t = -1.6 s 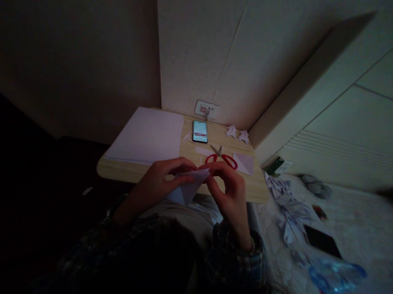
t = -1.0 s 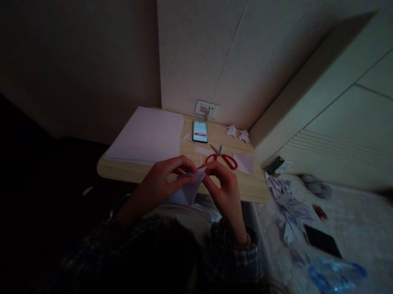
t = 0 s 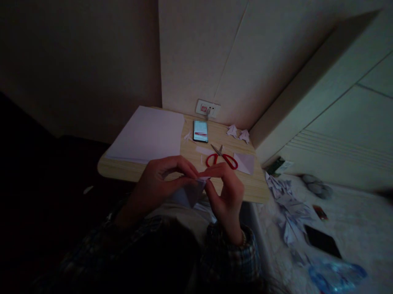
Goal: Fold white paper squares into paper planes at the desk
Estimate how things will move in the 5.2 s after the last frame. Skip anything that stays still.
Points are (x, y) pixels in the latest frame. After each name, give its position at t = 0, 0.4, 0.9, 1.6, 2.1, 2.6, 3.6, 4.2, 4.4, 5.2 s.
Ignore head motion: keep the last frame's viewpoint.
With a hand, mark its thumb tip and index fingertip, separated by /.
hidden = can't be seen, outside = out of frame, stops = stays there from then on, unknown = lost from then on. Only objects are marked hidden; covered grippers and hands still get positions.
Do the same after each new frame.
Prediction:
folded white paper square: (192, 191) (190, 192) (187, 184) (192, 182) (188, 181) (184, 179) (192, 169) (191, 161) (188, 162) (184, 158)
left hand: (197, 178)/(194, 181) (194, 177)/(194, 181) (195, 175)/(194, 174) (198, 179)/(194, 177) (188, 174)/(182, 180) (193, 174)/(193, 180) (193, 174)/(190, 158) (197, 175)/(190, 150) (197, 176)/(191, 150) (194, 170)/(188, 145)
right hand: (202, 177)/(199, 181) (201, 179)/(199, 182) (197, 180)/(197, 179) (212, 175)/(210, 179) (211, 174)/(210, 177) (205, 178)/(204, 183) (213, 168)/(211, 172) (199, 174)/(201, 156) (198, 175)/(200, 157) (196, 174)/(193, 156)

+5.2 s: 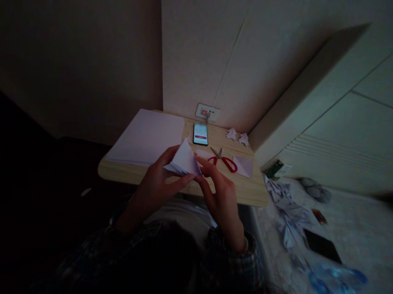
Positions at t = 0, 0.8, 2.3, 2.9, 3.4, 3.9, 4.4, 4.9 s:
folded white paper square: (185, 162) (187, 168) (199, 160) (203, 164) (198, 158) (196, 160) (206, 163) (212, 166)
left hand: (195, 173)/(189, 149) (191, 172)/(190, 151) (195, 173)/(188, 157) (194, 170)/(193, 160) (191, 167)/(186, 157) (193, 169)/(189, 159) (195, 173)/(195, 163) (196, 182)/(204, 169)
right hand: (196, 177)/(194, 159) (198, 181)/(194, 158) (213, 163)/(212, 163) (206, 166)/(208, 166) (207, 166)/(208, 168) (206, 170)/(203, 168) (212, 168)/(210, 169) (209, 167)/(222, 162)

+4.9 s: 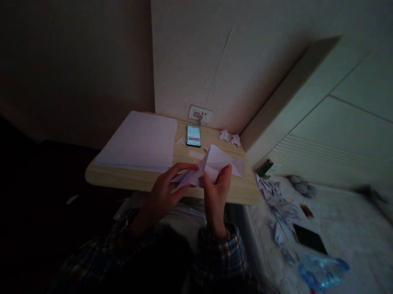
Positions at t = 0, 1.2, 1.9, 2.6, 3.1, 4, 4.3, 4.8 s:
folded white paper square: (204, 167) (203, 171) (188, 169) (190, 175) (193, 179) (194, 180) (190, 179) (188, 178)
left hand: (189, 183)/(196, 170) (189, 177)/(190, 173) (181, 166)/(183, 161) (179, 171)/(188, 161) (186, 170)/(189, 165) (184, 171)/(188, 168) (182, 171)/(184, 168) (180, 170)/(183, 167)
right hand: (201, 168)/(214, 163) (199, 169)/(210, 162) (201, 174)/(194, 164) (200, 178)/(193, 169) (198, 182)/(188, 169) (205, 176)/(199, 169) (205, 175)/(199, 171) (203, 173)/(202, 178)

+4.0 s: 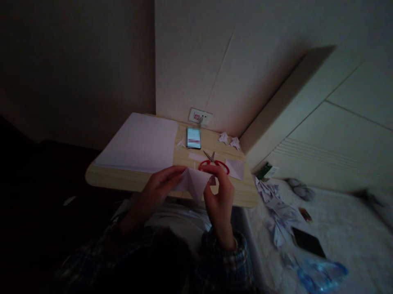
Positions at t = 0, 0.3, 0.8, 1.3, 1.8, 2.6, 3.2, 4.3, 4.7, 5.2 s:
folded white paper square: (195, 182) (190, 181) (188, 180) (188, 179) (189, 182) (191, 178) (191, 172) (180, 181) (179, 176) (179, 176)
left hand: (185, 174)/(189, 170) (182, 173)/(185, 170) (181, 173)/(183, 169) (185, 173)/(178, 171) (183, 176)/(187, 175) (189, 180)/(188, 167) (183, 176)/(182, 161) (177, 168)/(189, 165) (174, 166)/(182, 166) (177, 167)/(181, 172)
right hand: (206, 178)/(200, 172) (205, 177)/(200, 174) (204, 175)/(202, 180) (194, 181)/(192, 183) (194, 181)/(189, 173) (192, 180)/(182, 173) (198, 180)/(199, 168) (197, 180)/(194, 175) (199, 175)/(196, 176) (190, 178)/(195, 172)

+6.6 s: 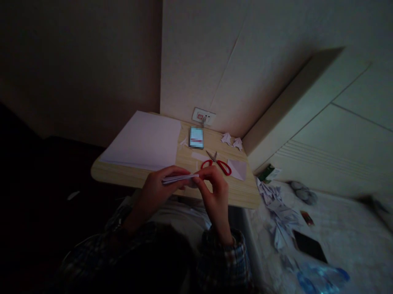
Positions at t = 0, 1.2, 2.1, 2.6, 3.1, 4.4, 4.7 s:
folded white paper square: (182, 178) (191, 177) (186, 180) (180, 185) (185, 177) (180, 171) (180, 170)
left hand: (190, 181)/(189, 176) (185, 175)/(190, 176) (183, 175)/(183, 175) (183, 176)/(185, 178) (179, 172)/(178, 176) stops
right hand: (195, 176)/(197, 179) (201, 176)/(200, 184) (197, 178)/(193, 182) (196, 178)/(192, 183) (198, 176)/(199, 174) (187, 180)/(189, 189) (188, 179)/(190, 189)

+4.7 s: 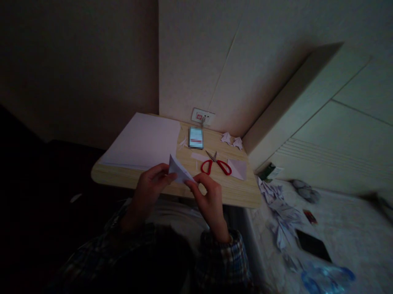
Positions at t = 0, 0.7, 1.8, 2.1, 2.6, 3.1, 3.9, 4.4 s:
folded white paper square: (179, 171) (186, 176) (178, 184) (180, 183) (183, 179) (180, 178) (178, 174) (184, 174)
left hand: (178, 173)/(174, 176) (185, 180)/(181, 185) (181, 174)/(179, 176) (181, 171)/(184, 185) (181, 174)/(181, 180) (188, 186)/(185, 166) stops
right hand: (187, 180)/(189, 190) (193, 177)/(195, 186) (186, 183)/(187, 181) (193, 178)/(191, 186) (191, 180)/(192, 187) (190, 177)/(193, 192) (187, 182)/(188, 174) (188, 181)/(188, 177)

